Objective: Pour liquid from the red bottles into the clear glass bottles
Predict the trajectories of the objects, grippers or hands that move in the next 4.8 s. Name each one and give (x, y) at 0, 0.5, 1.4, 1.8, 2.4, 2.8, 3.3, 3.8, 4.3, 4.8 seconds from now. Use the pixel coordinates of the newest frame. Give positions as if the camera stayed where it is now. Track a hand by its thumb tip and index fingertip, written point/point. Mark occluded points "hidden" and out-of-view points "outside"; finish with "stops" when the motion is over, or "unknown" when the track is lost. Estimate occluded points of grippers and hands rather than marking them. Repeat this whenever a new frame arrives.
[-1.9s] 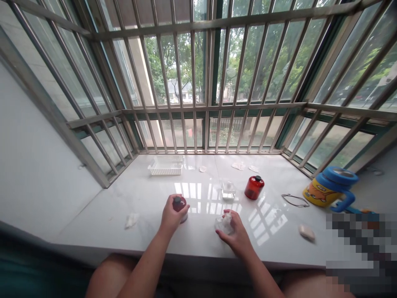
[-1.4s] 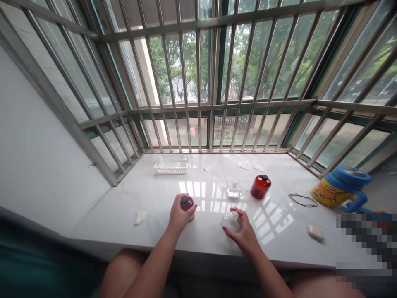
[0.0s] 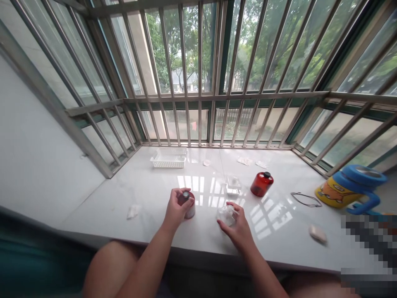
small black cap: (185, 196) (185, 195) (160, 192) (148, 204) (151, 203) stops
white pump dispenser top: (230, 210) (229, 210) (229, 211) (229, 210) (230, 210) (229, 209) (231, 209) (233, 208) (228, 225) (146, 207)
left hand: (191, 198)/(185, 193) (191, 197)/(189, 190) (166, 191)/(163, 190) (152, 203)/(147, 203) (159, 199)/(155, 203) (173, 205)/(172, 208) (231, 217)/(233, 209) (234, 214)/(234, 206) (225, 228)/(229, 217) (144, 210)/(146, 204)

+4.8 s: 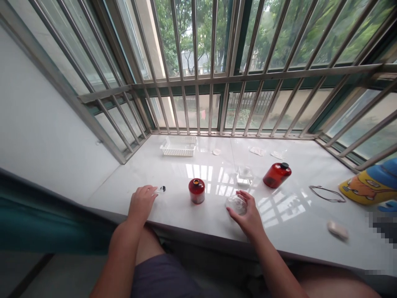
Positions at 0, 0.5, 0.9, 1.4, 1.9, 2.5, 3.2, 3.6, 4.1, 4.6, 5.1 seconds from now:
red bottle: (197, 191) (197, 191) (196, 190) (203, 203) (239, 241) (271, 230) (261, 222) (259, 221) (249, 217) stops
clear glass bottle: (235, 206) (235, 206) (235, 206) (238, 205) (241, 206) (241, 206) (226, 215) stops
left hand: (155, 193)/(157, 189) (160, 194)/(159, 186) (201, 198)/(191, 178) (212, 217)/(206, 192) (243, 285)/(252, 224) (242, 220)/(251, 193) (233, 234)/(228, 203) (225, 228)/(224, 204) (228, 230)/(223, 205) (230, 229)/(227, 205) (231, 229)/(228, 205)
right hand: (229, 208)/(240, 193) (229, 207)/(239, 193) (229, 207)/(239, 193) (231, 209)/(241, 194) (229, 270)/(225, 221) (257, 229)/(273, 217) (248, 225)/(265, 209) (247, 222)/(263, 211) (246, 220)/(249, 203) (251, 218)/(246, 202) (253, 217)/(246, 201)

